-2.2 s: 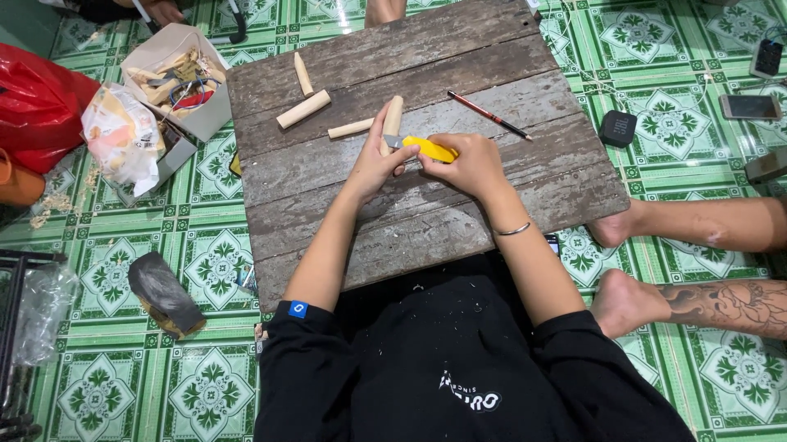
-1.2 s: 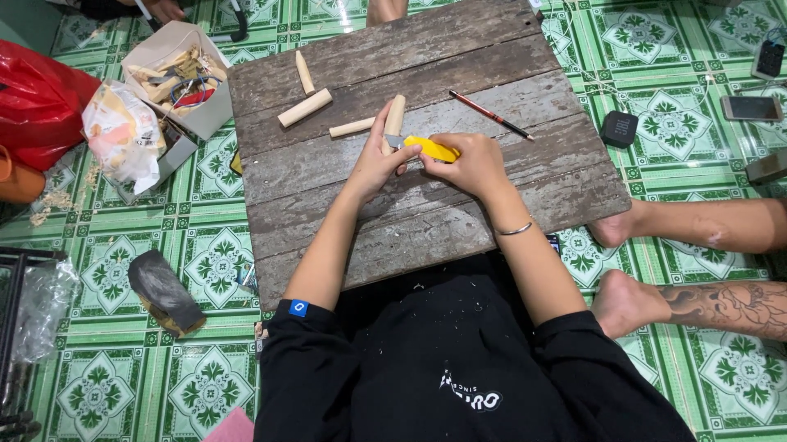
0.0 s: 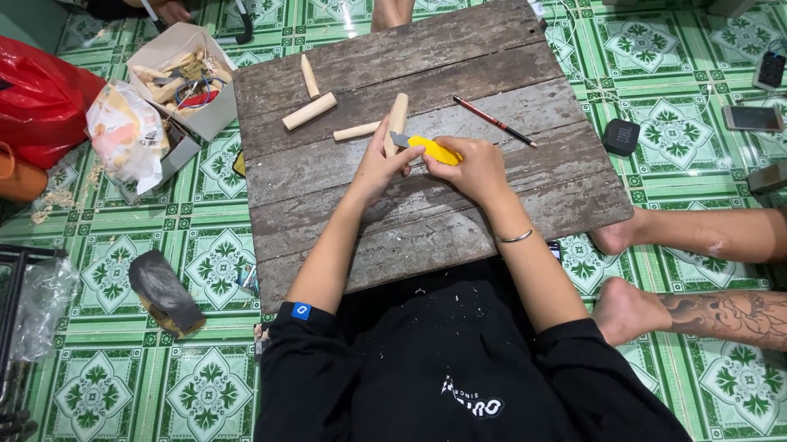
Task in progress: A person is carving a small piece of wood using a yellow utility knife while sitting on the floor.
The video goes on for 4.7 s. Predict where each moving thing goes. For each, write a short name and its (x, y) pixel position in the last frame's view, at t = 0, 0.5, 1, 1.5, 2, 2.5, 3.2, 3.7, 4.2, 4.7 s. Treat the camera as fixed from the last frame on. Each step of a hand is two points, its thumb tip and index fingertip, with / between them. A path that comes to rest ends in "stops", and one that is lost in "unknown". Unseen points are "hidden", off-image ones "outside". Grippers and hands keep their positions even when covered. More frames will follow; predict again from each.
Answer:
left hand: (422, 149)/(396, 109) (422, 158)/(402, 120) (424, 151)/(412, 118) (426, 146)/(412, 117) (422, 154)/(395, 113) (423, 150)/(405, 112) (422, 147)/(407, 116) (420, 138)/(407, 116) (421, 151)/(398, 113) (421, 153)/(397, 115)

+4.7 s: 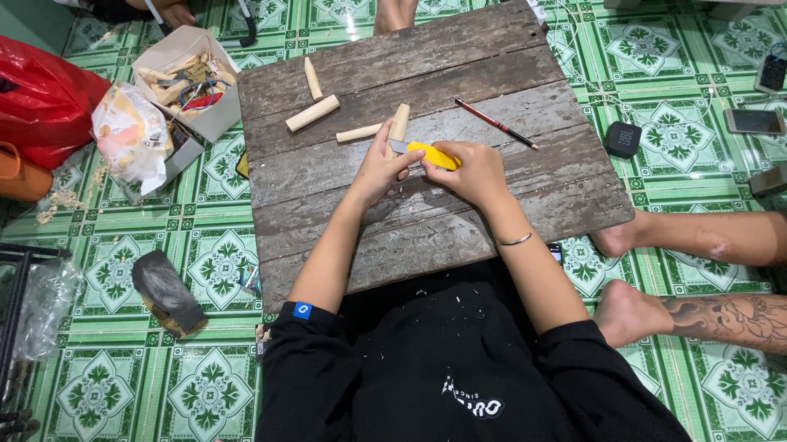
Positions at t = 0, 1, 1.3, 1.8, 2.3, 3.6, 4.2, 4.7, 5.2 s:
left hand: (423, 155)/(399, 118) (423, 147)/(409, 114) (422, 146)/(405, 115) (424, 138)/(408, 112) (423, 148)/(397, 110) (423, 142)/(405, 108) (425, 152)/(408, 110) (427, 146)/(412, 110) (424, 137)/(406, 111)

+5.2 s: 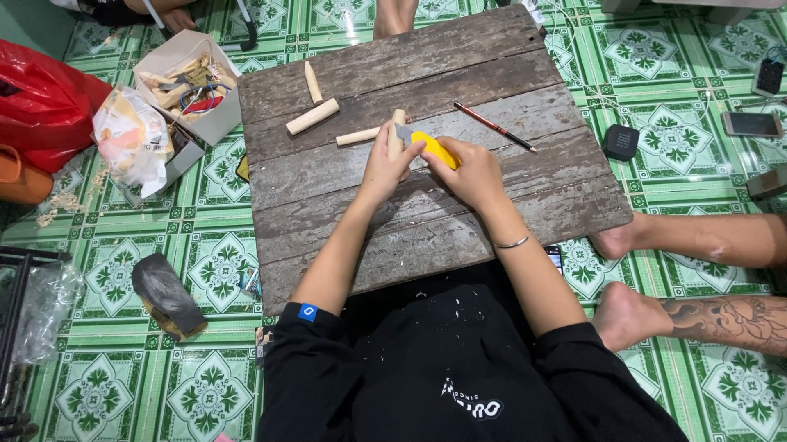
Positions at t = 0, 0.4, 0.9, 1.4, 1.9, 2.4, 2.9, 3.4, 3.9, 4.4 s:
left hand: (423, 140)/(406, 114) (423, 147)/(400, 109) (423, 150)/(397, 111) (423, 141)/(415, 119) (422, 149)/(398, 113) (423, 146)/(405, 115) (424, 148)/(403, 111) (426, 159)/(407, 112) stops

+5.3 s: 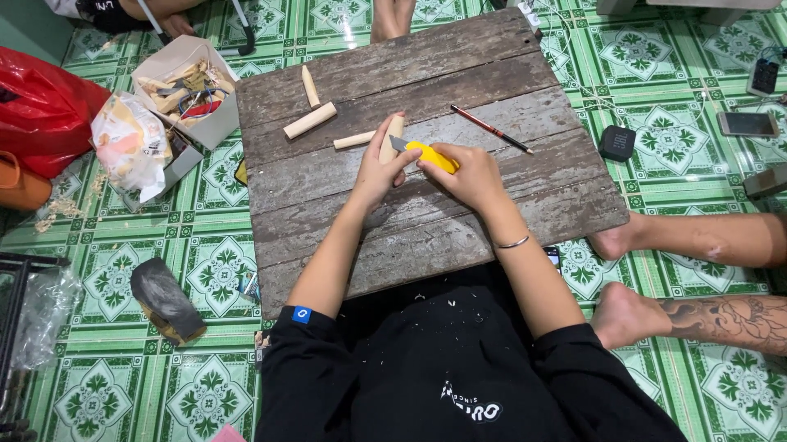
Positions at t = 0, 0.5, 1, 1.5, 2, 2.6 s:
left hand: (420, 149)/(399, 110) (422, 159)/(400, 113) (423, 158)/(404, 114) (419, 149)/(397, 109) (418, 143)/(396, 111) (420, 158)/(412, 124)

